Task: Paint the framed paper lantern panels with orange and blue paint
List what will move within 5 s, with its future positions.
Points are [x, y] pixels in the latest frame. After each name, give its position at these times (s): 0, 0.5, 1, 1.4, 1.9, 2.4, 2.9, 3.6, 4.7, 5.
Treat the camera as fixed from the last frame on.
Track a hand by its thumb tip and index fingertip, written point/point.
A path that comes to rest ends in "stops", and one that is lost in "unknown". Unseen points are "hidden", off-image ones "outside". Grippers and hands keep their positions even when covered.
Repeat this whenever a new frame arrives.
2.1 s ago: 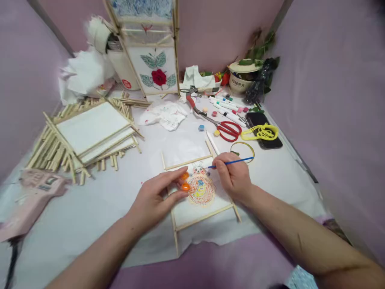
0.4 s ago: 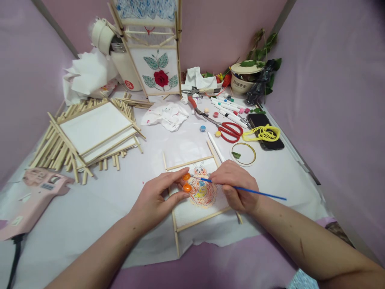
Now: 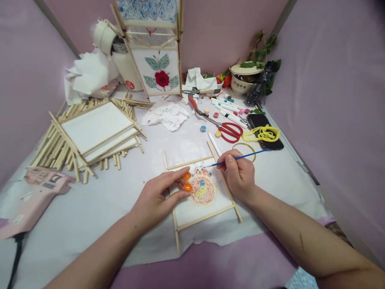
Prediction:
right hand: [228, 156]/[219, 166] [223, 159]/[217, 172] [221, 160]/[213, 169] [221, 160]/[214, 169] [220, 162]/[214, 171] [219, 162]/[214, 171] [220, 161]/[214, 167] [219, 164]/[214, 170] [222, 159]/[214, 168] [222, 159]/[216, 169]

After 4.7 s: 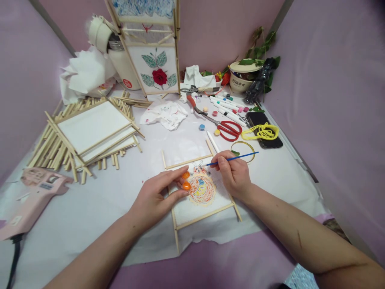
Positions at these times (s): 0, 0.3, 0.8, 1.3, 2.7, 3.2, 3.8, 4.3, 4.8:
thin blue paintbrush: [230, 159] [230, 158] [231, 159] [229, 160] [232, 162] [239, 155] [236, 159] [227, 174] [228, 175]
left hand: [187, 190]/[189, 168] [187, 190]/[189, 168] [187, 190]/[189, 168] [187, 191]/[189, 168] [187, 191]/[189, 169] [185, 189]/[187, 166] [182, 187]/[183, 164] stops
right hand: [220, 158]/[213, 167] [221, 157]/[215, 168] [222, 159]/[214, 164] [219, 159]/[213, 165] [220, 161]/[214, 166] [232, 154]/[221, 156] [224, 160]/[210, 162] [208, 177]/[196, 178] [208, 177]/[198, 178]

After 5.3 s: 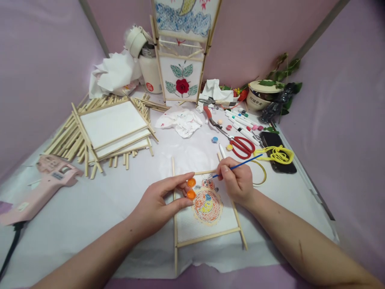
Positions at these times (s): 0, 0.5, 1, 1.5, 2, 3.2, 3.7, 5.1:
thin blue paintbrush: [235, 167] [232, 166] [234, 167] [232, 167] [230, 169] [231, 170] [253, 182] [231, 166]
right hand: [223, 166]/[219, 177] [221, 166]/[218, 177] [222, 167]/[219, 177] [220, 168]/[217, 177] [219, 168]/[217, 179] [219, 169]/[217, 180] [237, 181]/[225, 186] [221, 165]/[217, 178]

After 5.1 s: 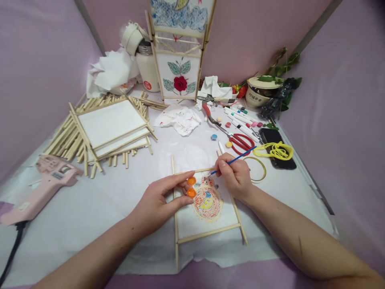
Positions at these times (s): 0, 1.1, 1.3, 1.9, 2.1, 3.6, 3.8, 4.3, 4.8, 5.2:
right hand: [221, 162]/[217, 175] [220, 164]/[216, 175] [219, 165]/[216, 175] stops

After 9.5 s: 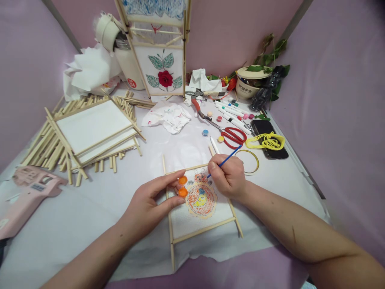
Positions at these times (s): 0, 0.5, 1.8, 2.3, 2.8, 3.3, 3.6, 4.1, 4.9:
thin blue paintbrush: [223, 163] [220, 163] [221, 160] [219, 160] [238, 183] [233, 187] [239, 182] [222, 159] [219, 159]
right hand: [210, 164]/[211, 176] [209, 163]/[211, 176] [211, 158]/[211, 170] [210, 160]/[209, 171] [219, 184]/[210, 186] [214, 189]/[205, 191] [221, 181]/[212, 186] [212, 159]/[210, 171] [209, 159]/[209, 170]

